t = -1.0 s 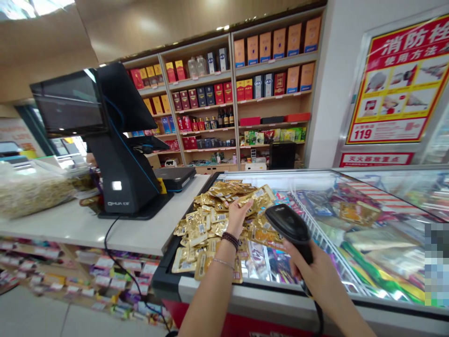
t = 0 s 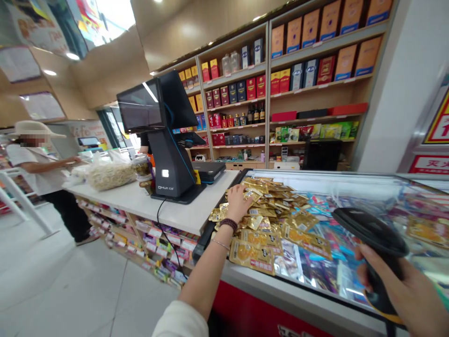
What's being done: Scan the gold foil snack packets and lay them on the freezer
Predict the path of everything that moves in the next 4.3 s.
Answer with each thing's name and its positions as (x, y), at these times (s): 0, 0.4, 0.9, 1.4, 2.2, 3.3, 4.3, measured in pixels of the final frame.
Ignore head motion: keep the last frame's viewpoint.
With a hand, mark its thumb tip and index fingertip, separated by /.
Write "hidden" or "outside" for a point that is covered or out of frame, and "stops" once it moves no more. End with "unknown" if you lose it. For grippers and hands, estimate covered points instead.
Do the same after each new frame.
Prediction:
black handheld barcode scanner: outside outside outside outside (416, 260) (419, 261) (397, 256)
gold foil snack packet: (428, 232) (428, 232) outside (432, 220) (354, 199) (354, 200) (256, 190)
left hand: (251, 196)/(249, 188) (313, 185)/(314, 178) outside/(439, 230) (414, 218)/(397, 213) (325, 191)/(334, 199) (322, 192)/(334, 200) (265, 199)/(264, 192)

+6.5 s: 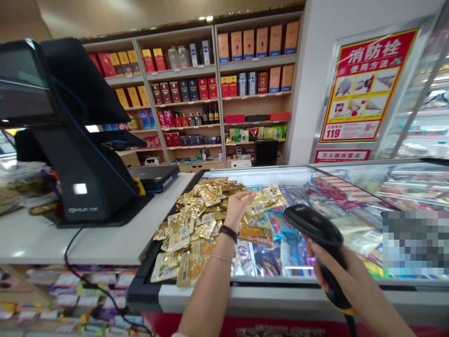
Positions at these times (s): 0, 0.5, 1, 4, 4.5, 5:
black handheld barcode scanner: (319, 234) (292, 251) (288, 244) hidden (150, 287) (188, 240)
left hand: (260, 195)/(254, 194) (248, 191)/(250, 194) (247, 192)/(248, 194) unknown
right hand: (309, 240)/(312, 258) (278, 259)/(290, 279) (274, 252)/(289, 276) (280, 228)/(281, 226) (232, 208)/(234, 201) (233, 188)/(229, 184)

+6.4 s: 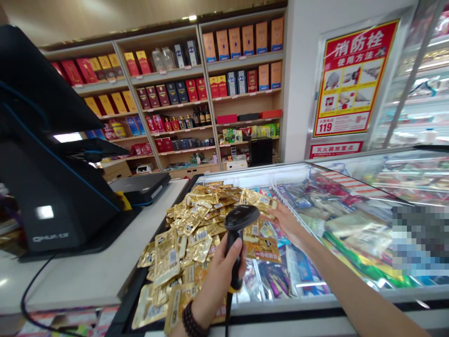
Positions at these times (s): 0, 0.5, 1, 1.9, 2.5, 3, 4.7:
black handheld barcode scanner: (238, 227) (232, 226) (228, 224) (211, 221) (220, 215) (222, 220) (219, 219)
gold foil snack packet: (258, 202) (314, 200) (356, 198) (356, 198) (356, 198) (356, 198) hidden
gold foil snack packet: hidden hidden hidden (250, 214) (251, 194) (247, 195) (368, 196)
left hand: (243, 236)/(241, 251) (233, 236)/(234, 251) (228, 232)/(234, 251) (210, 227)/(222, 241) (224, 219)/(227, 231) (223, 224)/(228, 240) (218, 222)/(221, 240)

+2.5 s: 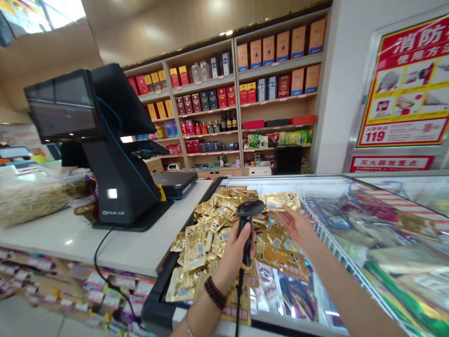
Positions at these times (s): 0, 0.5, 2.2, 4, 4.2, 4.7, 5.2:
gold foil snack packet: (282, 201) (278, 202) (436, 225) (413, 226) stops
gold foil snack packet: hidden hidden hidden (292, 216) (287, 207) (281, 204) (282, 204)
left hand: (253, 222)/(252, 234) (251, 226)/(253, 243) (245, 223)/(245, 242) (242, 219)/(245, 239) (245, 221)/(248, 238) (251, 228)/(255, 243) (252, 228)/(253, 241)
right hand: (280, 205)/(287, 204) (278, 202)/(283, 210) (416, 230)/outside (292, 221)/(299, 213) (290, 208)/(294, 209) (287, 206)/(293, 201) (289, 205)/(295, 201)

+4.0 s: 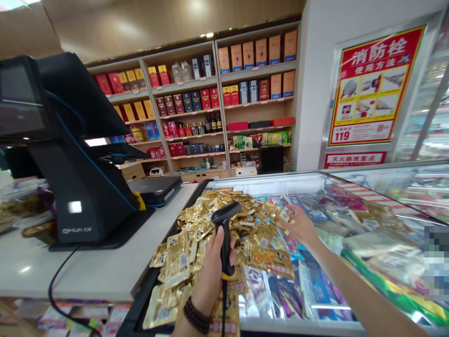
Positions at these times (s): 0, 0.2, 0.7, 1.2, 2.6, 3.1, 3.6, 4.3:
black handheld barcode scanner: (224, 223) (228, 221) (236, 224) (236, 225) (231, 224) (217, 219) (222, 221) (229, 224)
gold foil snack packet: (276, 214) (271, 206) (265, 204) (267, 204) hidden (366, 208) hidden hidden
gold foil snack packet: hidden hidden hidden hidden hidden hidden (231, 217) (271, 209)
left hand: (225, 225)/(231, 244) (228, 226)/(234, 243) (236, 233)/(241, 248) (236, 233)/(239, 246) (230, 228)/(234, 250) (217, 224)/(224, 239) unknown
right hand: (277, 220)/(283, 211) (274, 207)/(278, 208) (272, 205)/(277, 199) (273, 205)/(278, 200) unknown

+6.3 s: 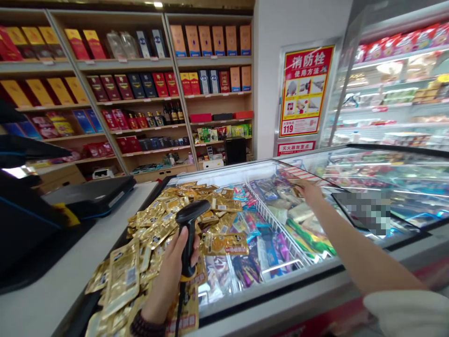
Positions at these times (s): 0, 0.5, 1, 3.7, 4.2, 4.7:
black handheld barcode scanner: (190, 222) (185, 222) (184, 221) (188, 221) (181, 221) (177, 221)
gold foil snack packet: hidden hidden (225, 206) (306, 185) (304, 183) hidden
left hand: (190, 226)/(195, 248) (183, 224)/(193, 245) (182, 224)/(192, 242) (192, 226)/(195, 247) (180, 223)/(189, 240) (174, 223)/(186, 235)

